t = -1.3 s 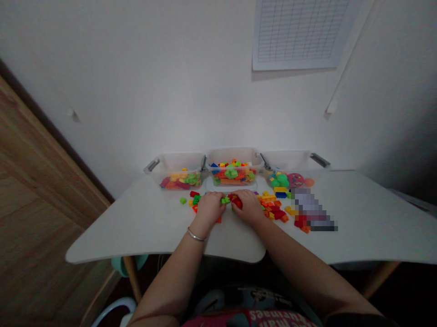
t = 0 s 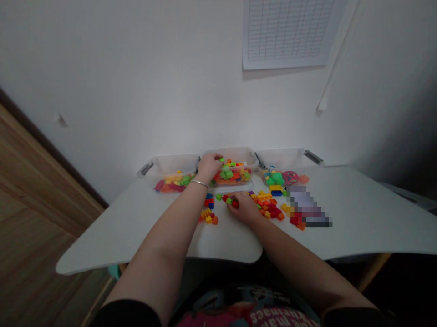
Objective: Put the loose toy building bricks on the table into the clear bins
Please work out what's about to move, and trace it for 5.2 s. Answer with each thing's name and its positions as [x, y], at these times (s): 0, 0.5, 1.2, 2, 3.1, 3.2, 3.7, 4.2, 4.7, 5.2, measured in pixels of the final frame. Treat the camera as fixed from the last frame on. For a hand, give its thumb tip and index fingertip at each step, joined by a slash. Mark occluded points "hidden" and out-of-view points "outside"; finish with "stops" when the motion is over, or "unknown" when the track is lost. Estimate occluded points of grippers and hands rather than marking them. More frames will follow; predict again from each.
small lime green brick: [229, 201] [229, 201] [232, 198] [207, 171] hidden hidden hidden hidden hidden hidden
long orange brick: hidden hidden hidden hidden hidden hidden hidden [220, 203] [219, 205] [216, 165]
left hand: [223, 161]/[222, 157] [219, 160]/[218, 153] [229, 201]/[228, 200] [209, 175]/[206, 171] [208, 175]/[207, 173] [209, 187]/[207, 185] [215, 206]/[211, 197] [218, 208]/[216, 203] [216, 207]/[214, 204] [212, 171]/[211, 164]

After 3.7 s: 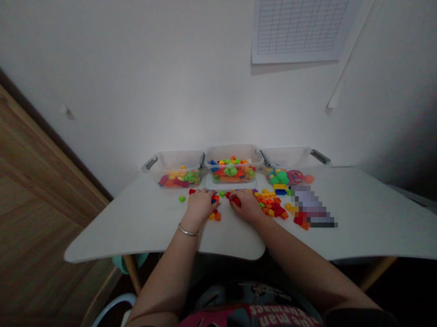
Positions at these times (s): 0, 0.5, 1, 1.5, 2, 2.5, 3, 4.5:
long orange brick: hidden [223, 200] [222, 201] [220, 161] [231, 156] [223, 161] stops
left hand: [218, 202]/[215, 193] [221, 204]/[219, 199] [219, 203]/[217, 200] [217, 167]/[215, 160] [227, 161]/[226, 155] [223, 161]/[221, 153] [201, 200]/[193, 192] [186, 203]/[190, 200]

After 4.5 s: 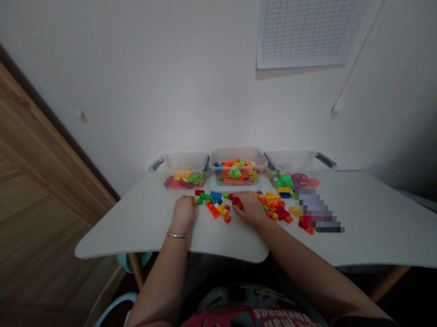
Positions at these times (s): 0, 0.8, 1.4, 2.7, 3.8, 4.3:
left hand: [191, 203]/[195, 201] [215, 179]/[217, 174] [221, 162]/[218, 154] [222, 200]/[223, 195] [218, 199]/[223, 194] [212, 197]/[214, 193]
right hand: [234, 205]/[233, 198] [235, 205]/[232, 198] [235, 206]/[232, 198] [240, 210]/[235, 199] [241, 207]/[238, 203] [242, 207]/[240, 203]

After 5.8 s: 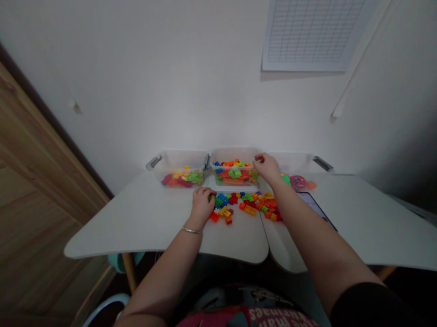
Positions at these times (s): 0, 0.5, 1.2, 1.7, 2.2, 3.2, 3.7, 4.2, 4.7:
small red brick: hidden hidden [240, 203] [244, 187] [257, 159] hidden hidden hidden hidden
right hand: [254, 161]/[255, 158] [236, 195]/[232, 189] [238, 204]/[237, 200] [244, 190]/[242, 183] [255, 161]/[253, 157] [253, 190]/[252, 188] [250, 211]/[250, 207] [252, 212]/[250, 207] [250, 207]/[248, 203]

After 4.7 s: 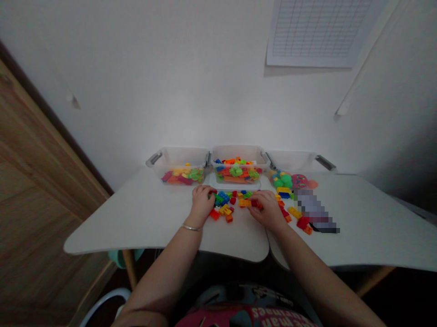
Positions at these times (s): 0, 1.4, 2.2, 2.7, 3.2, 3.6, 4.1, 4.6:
red square brick: hidden [233, 200] [233, 200] [237, 200] [240, 182] [256, 151] [257, 155] hidden
left hand: [211, 195]/[216, 192] [211, 195]/[216, 192] [211, 195]/[215, 191] [212, 195]/[216, 192] [211, 195]/[216, 191] [208, 194]/[207, 186] [211, 197]/[212, 193] [210, 195]/[216, 191]
right hand: [250, 206]/[249, 201] [250, 165]/[251, 153] [233, 203]/[235, 199] [237, 203]/[236, 200] [242, 186]/[241, 181] [256, 154]/[258, 151] [252, 157]/[253, 154] [246, 168]/[242, 165]

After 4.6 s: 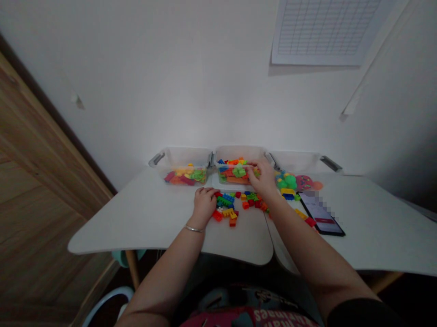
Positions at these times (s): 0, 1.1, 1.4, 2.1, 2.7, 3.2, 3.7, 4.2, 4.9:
long dark red brick: [218, 193] [218, 193] [221, 195] [221, 194] [230, 195] [240, 180] [250, 153] [250, 160] [251, 160]
left hand: [212, 196]/[219, 192] [213, 195]/[218, 191] [216, 196]/[219, 192] [215, 197]/[217, 195] [224, 197]/[223, 189] [215, 191]/[217, 187] [212, 190]/[215, 186] [211, 188]/[214, 185] [215, 192]/[220, 192]
right hand: [250, 168]/[245, 165] [232, 201]/[229, 204] [233, 199]/[232, 204] [234, 200]/[231, 204] [235, 199]/[231, 192] [243, 185]/[243, 179] [252, 154]/[256, 148] [252, 155]/[252, 151] [240, 204]/[232, 200]

